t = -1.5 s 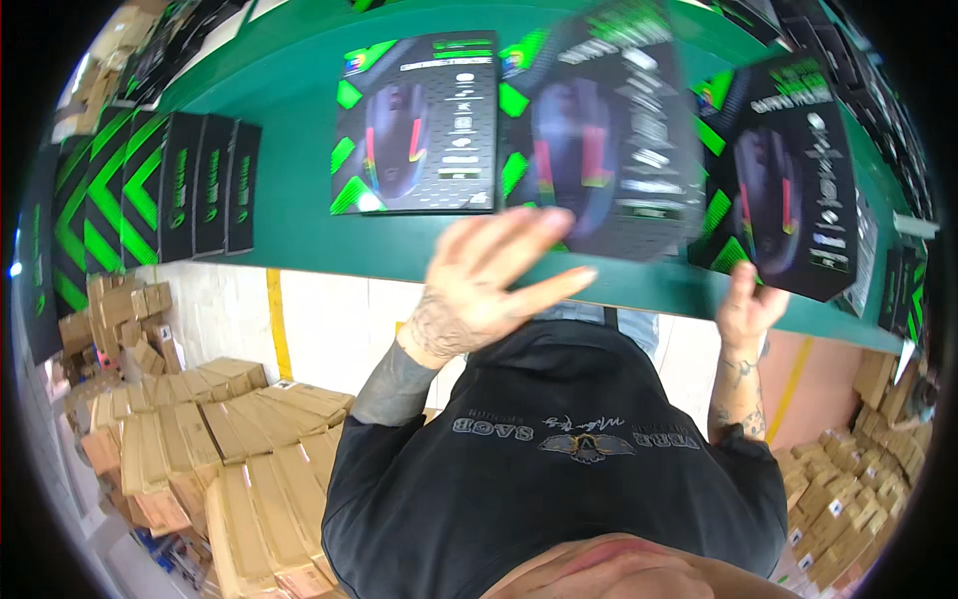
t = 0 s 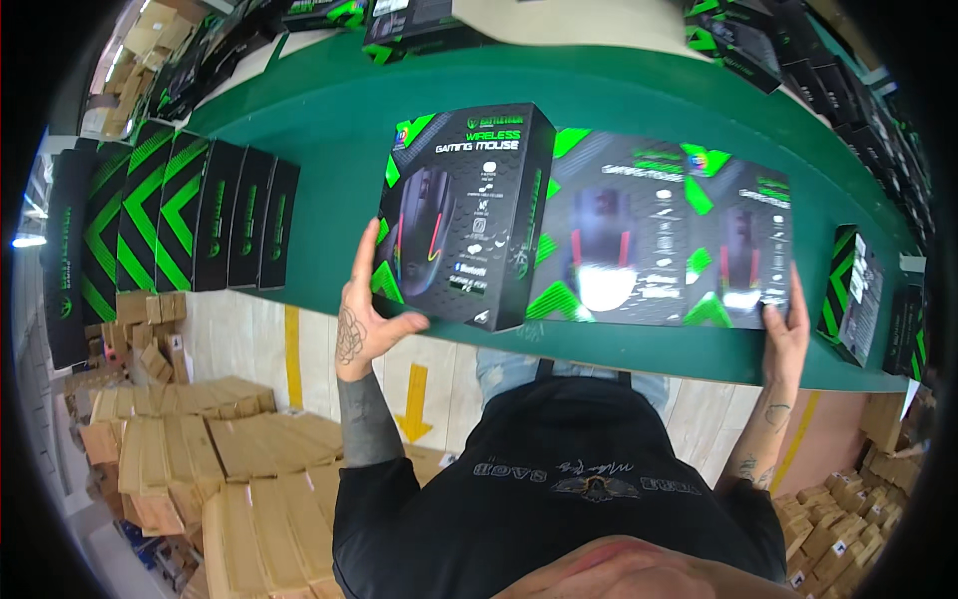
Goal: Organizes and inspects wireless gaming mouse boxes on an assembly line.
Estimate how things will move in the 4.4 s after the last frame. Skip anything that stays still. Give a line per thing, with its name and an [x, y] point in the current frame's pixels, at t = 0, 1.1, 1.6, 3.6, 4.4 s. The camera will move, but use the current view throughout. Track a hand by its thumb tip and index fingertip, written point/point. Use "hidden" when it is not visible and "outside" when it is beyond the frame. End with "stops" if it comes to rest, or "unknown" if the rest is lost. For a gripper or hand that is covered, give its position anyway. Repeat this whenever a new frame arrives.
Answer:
black and green mouse box: [461, 217] [413, 224] outside hidden hidden
black and green mouse box: [611, 228] [568, 203] outside hidden hidden
black and green mouse box: [737, 237] [711, 221] outside hidden hidden
black and green mouse box: hidden hidden [864, 74] [799, 20] [799, 22]
black and green mouse box: hidden hidden hidden [800, 51] [773, 33]
black and green mouse box: hidden hidden hidden [826, 107] [827, 73]
black and green mouse box: hidden hidden [840, 81] [755, 41] [686, 33]
black and green mouse box: hidden hidden [902, 168] [805, 79] [788, 88]
black and green mouse box: hidden hidden hidden [828, 116] [843, 131]
left hand: [440, 317]/[385, 224] [384, 250]/[343, 185] unknown
right hand: [768, 306]/[786, 266] [747, 287]/[769, 238] unknown

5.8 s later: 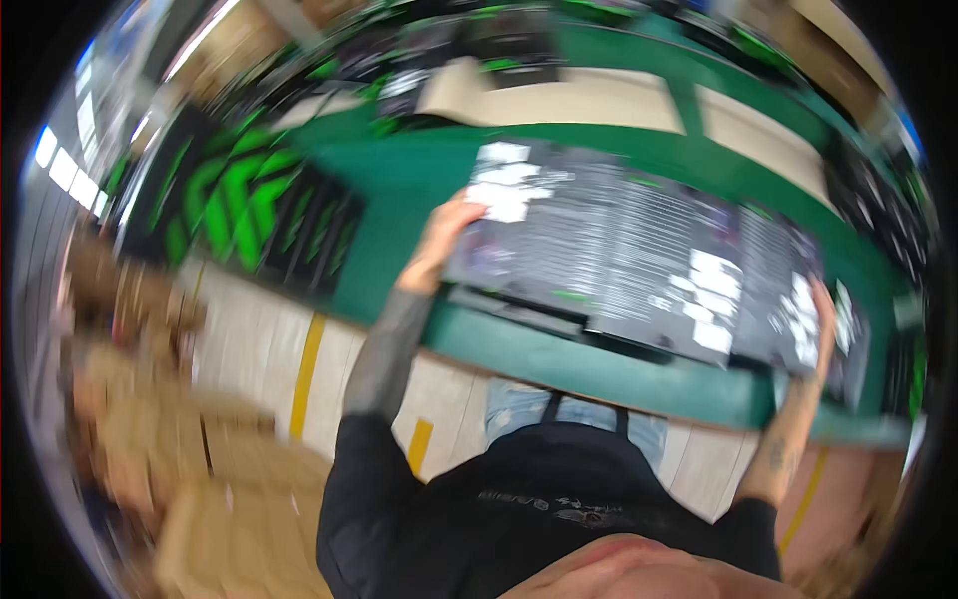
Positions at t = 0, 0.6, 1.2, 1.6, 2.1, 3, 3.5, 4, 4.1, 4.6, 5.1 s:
black and green mouse box: [536, 222] [484, 164] [497, 275] [512, 272] [512, 269] [521, 255] [484, 246] [546, 225] [530, 231] [533, 216] [533, 216]
black and green mouse box: [674, 270] [662, 209] [662, 187] [662, 187] [640, 175] [676, 272] [648, 271] [684, 267] [684, 267] [683, 256] [639, 265]
black and green mouse box: [778, 292] [799, 219] [739, 339] [749, 320] [795, 313] [790, 299] [755, 307] [764, 316] [746, 303] [743, 310] [807, 322]
black and green mouse box: [651, 337] [645, 293] stops
left hand: [482, 208]/[493, 196] [408, 141]/[419, 103] [412, 283]/[440, 265] [500, 370]/[494, 292] [495, 329]/[446, 295] [430, 294]/[434, 244] [421, 290]/[427, 238] [606, 356]/[628, 265] [592, 352]/[608, 263] [629, 338]/[638, 237] [718, 424]/[760, 379]
right hand: [819, 290]/[809, 273] [837, 233]/[841, 203] [804, 364]/[806, 346] [722, 414]/[735, 340] [683, 245]/[668, 166] [823, 258]/[829, 215] [781, 303]/[795, 257] [847, 282]/[841, 265] [819, 268]/[809, 244] [843, 284]/[832, 254] [829, 277]/[815, 245]

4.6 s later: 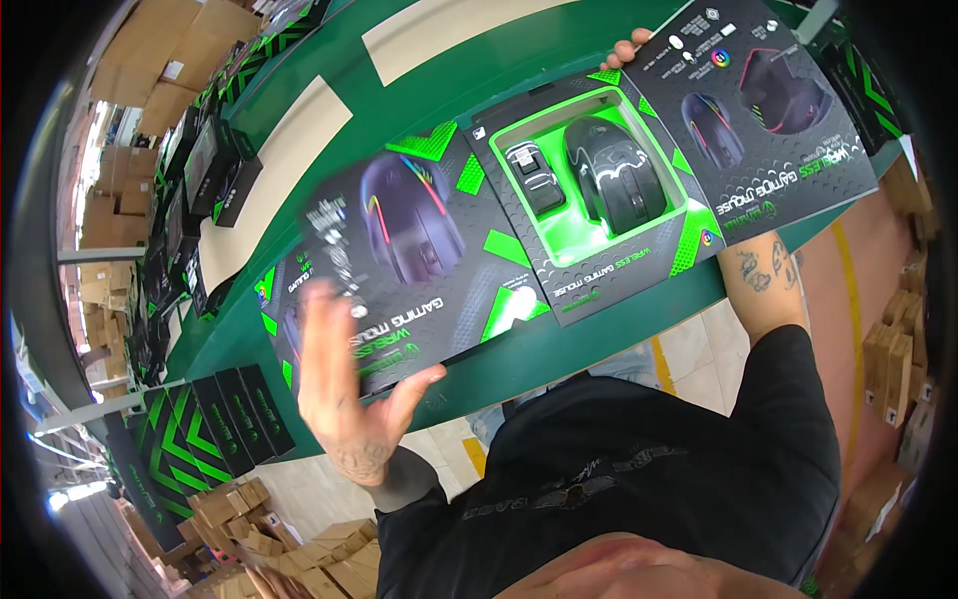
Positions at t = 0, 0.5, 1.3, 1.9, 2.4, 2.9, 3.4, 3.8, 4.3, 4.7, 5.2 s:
black and green mouse box: [296, 307] [296, 307] [350, 324] [344, 339] [357, 309] [205, 230] [230, 183] stops
black and green mouse box: [419, 255] [448, 244] [437, 253] [437, 253] [450, 244] [277, 149] stops
black and green mouse box: [591, 192] [688, 137] [641, 151] [651, 136] [617, 168] outside [354, 44] stops
black and green mouse box: [358, 375] [358, 375] [358, 375] [358, 375] [358, 375] [358, 375] [320, 329] [329, 343] [327, 345] [321, 343] [320, 332]
black and green mouse box: [452, 287] [452, 287] [452, 287] [452, 287] [452, 287] [452, 287] [447, 223] [467, 287] [442, 291] stops
black and green mouse box: [464, 161] [464, 161] [464, 161] [464, 161] [464, 161] [464, 161] [578, 127] [578, 202] [554, 217] [558, 220] [562, 216]
left hand: [447, 366]/[349, 298] [640, 351]/[648, 282] [337, 401]/[293, 392] [324, 441]/[302, 423] [376, 408]/[323, 362] [219, 329]/[171, 339] [314, 348]/[286, 318] [343, 432]/[312, 410] [411, 387]/[330, 357] [452, 382]/[396, 326] [446, 383]/[385, 313]
right hand: [703, 52]/[658, 30] [676, 59]/[629, 38] [644, 48]/[618, 44] [644, 40]/[616, 39] [689, 277]/[680, 156] [539, 35]/outside [647, 73]/[623, 61] [722, 150]/[679, 109] [623, 194]/[623, 125] [628, 58]/[605, 67] [664, 61]/[601, 71]

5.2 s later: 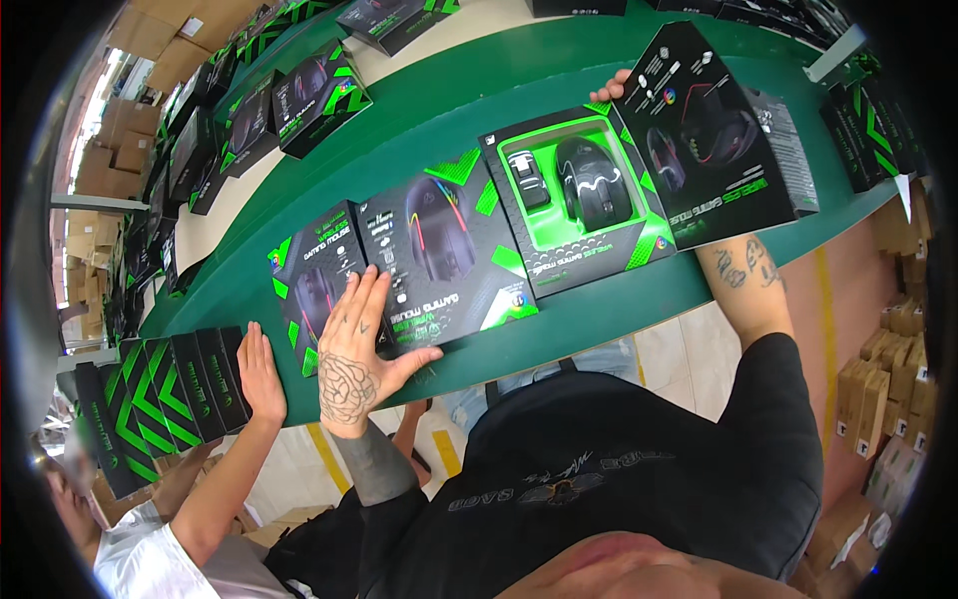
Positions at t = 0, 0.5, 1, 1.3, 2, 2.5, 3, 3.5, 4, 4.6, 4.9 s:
black and green mouse box: [317, 285] [314, 287] [318, 307] [318, 307] [332, 294] [343, 321] [342, 305] [241, 208] [271, 184] [298, 163] [290, 169]
black and green mouse box: [446, 252] [446, 252] [449, 245] [440, 248] [441, 256] [441, 256] [434, 259] [276, 155] [212, 141] stops
black and green mouse box: [576, 195] [574, 199] [631, 181] [625, 188] [607, 184] [625, 174] [609, 185] [416, 81] [415, 81] [398, 57] [392, 49]
left hand: [436, 353]/[385, 274] [440, 347]/[381, 264] [620, 341]/[658, 301] [573, 352]/[575, 306] [277, 368]/[298, 361] [324, 390]/[333, 383] [323, 371]/[291, 337] [211, 257]/[192, 230] [268, 238]/[263, 229] [265, 192]/[265, 177] [259, 208]/[249, 179]
right hand: [682, 77]/[623, 77] [672, 83]/[617, 79] [664, 89]/[624, 83] [642, 82]/[607, 80] [594, 100]/[582, 95] [608, 87]/[596, 84] [657, 204]/[658, 152] [401, 70]/[392, 36] [453, 135]/[479, 96] [393, 112]/[442, 71] [377, 112]/[436, 72]

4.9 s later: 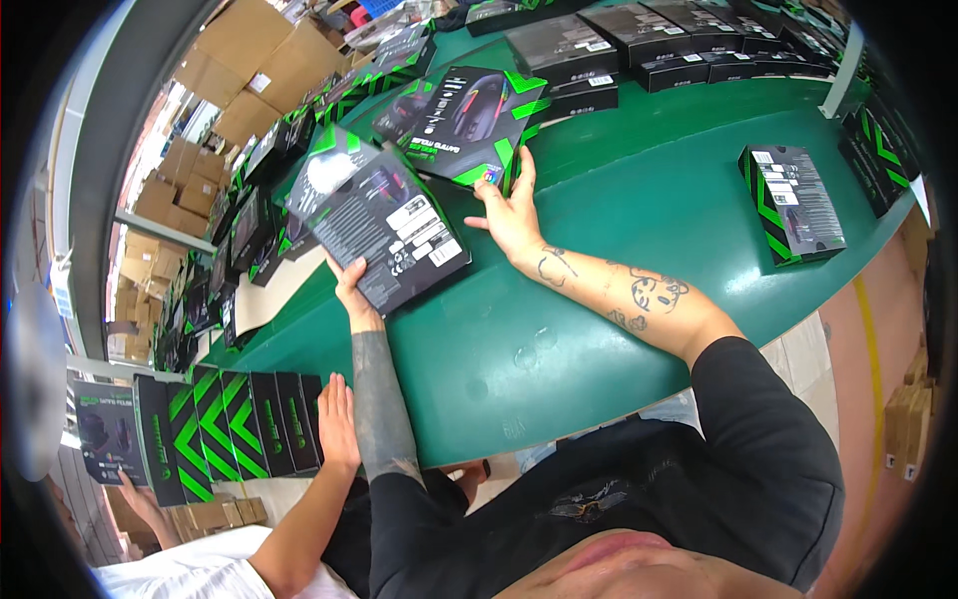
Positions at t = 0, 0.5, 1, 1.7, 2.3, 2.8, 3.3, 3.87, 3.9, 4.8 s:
black and green mouse box: [386, 229] [294, 203] [278, 207] [278, 207] hidden hidden hidden hidden hidden hidden
black and green mouse box: [472, 126] [386, 123] [366, 120] [366, 120] hidden hidden hidden hidden hidden hidden
black and green mouse box: [790, 204] [790, 204] [768, 213] [548, 304] [542, 296] [557, 284] [566, 330] [336, 161] [336, 161] hidden
black and green mouse box: [560, 49] [560, 49] [560, 49] [560, 49] [560, 49] [560, 49] [560, 49] [560, 49] [560, 49] [505, 71]
black and green mouse box: [641, 33] [641, 33] [641, 33] [641, 33] [641, 33] [641, 33] [641, 33] [641, 33] [641, 33] [595, 52]
black and green mouse box: [704, 25] [704, 25] [704, 25] [704, 25] [704, 25] [704, 25] [704, 25] [704, 25] [704, 25] [663, 57]
black and green mouse box: [578, 97] [578, 97] [578, 97] [578, 97] [578, 97] [578, 97] [578, 97] [578, 97] [578, 97] [526, 122]
black and green mouse box: [669, 72] [669, 72] [669, 72] [669, 72] [669, 72] [669, 72] [669, 72] [669, 72] [669, 72] [611, 81]
black and green mouse box: [729, 63] [729, 63] [729, 63] [729, 63] [729, 63] [729, 63] [729, 63] [729, 63] [729, 63] [676, 74]
left hand: [359, 261]/[346, 234] [251, 219]/[223, 232] [591, 224]/[568, 187] [483, 328]/[496, 289] [482, 334]/[464, 318] [526, 369]/[499, 326] [515, 336]/[475, 297] [376, 272]/[403, 251] [386, 268]/[412, 250] [422, 92]/[441, 94]
right hand: [480, 184]/[525, 151] [448, 169]/[447, 134] [788, 226]/[817, 224] [659, 214]/[644, 187] [591, 247]/[599, 201] [635, 264]/[631, 176] [635, 226]/[594, 221] [587, 267]/[580, 249] [587, 263]/[582, 243] [691, 58]/[702, 45]

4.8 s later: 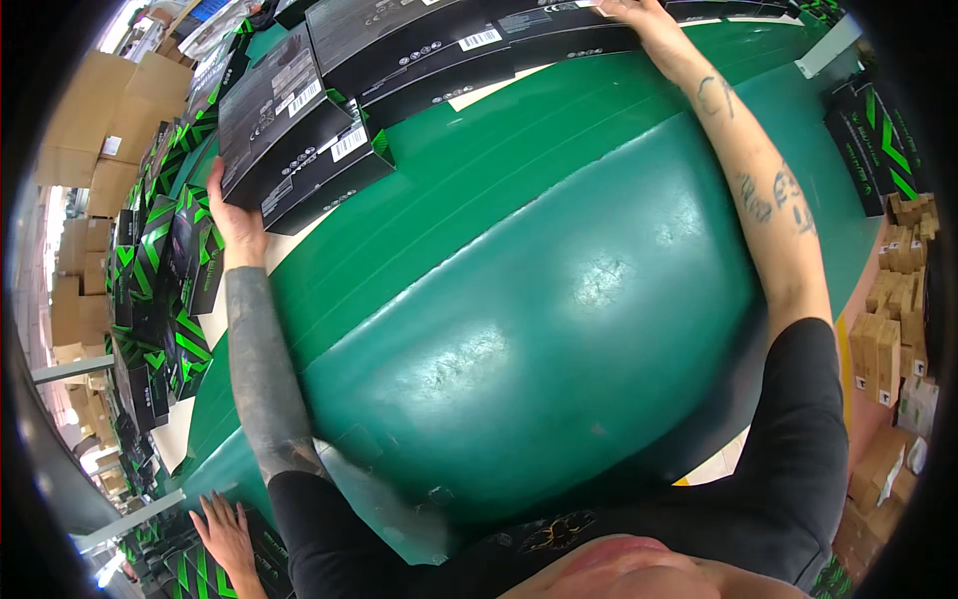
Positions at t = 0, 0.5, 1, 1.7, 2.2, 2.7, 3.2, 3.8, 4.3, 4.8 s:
black and green mouse box: [280, 112] [281, 118] [333, 403] [328, 563] [392, 547] [373, 519] [382, 583] [382, 583] [381, 566] [369, 539]
black and green mouse box: [401, 37] [419, 19] [492, 395] [501, 532] [565, 542] [559, 516] [587, 526] [494, 577] [510, 493] [498, 480]
black and green mouse box: [546, 9] outside [693, 283] [778, 301] [691, 455] [678, 448] [702, 403] [695, 400] [702, 400] [682, 438]
black and green mouse box: [329, 177] [316, 196] [404, 483] [414, 548] stops
black and green mouse box: [437, 84] [449, 89] [538, 480] [497, 550] [497, 550] [497, 550] [497, 550] [497, 550] hidden hidden
black and green mouse box: [569, 39] [611, 41] [711, 503] outside outside outside hidden hidden hidden hidden
left hand: [212, 163]/[243, 145] [208, 154]/[226, 135] [277, 450]/[294, 422] [299, 552]/[250, 527] [347, 582]/[338, 540] [316, 544]/[300, 499] [551, 567]/[535, 542] outside [508, 553]/[437, 544] [509, 555]/[454, 522]
right hand: [601, 1]/outside outside [780, 265]/[740, 224] [786, 270]/[809, 223] [780, 427]/[778, 320] [804, 389]/[774, 301] [790, 368]/[781, 325] [788, 358]/[772, 307] [788, 338]/[776, 284] [766, 382]/[763, 309]

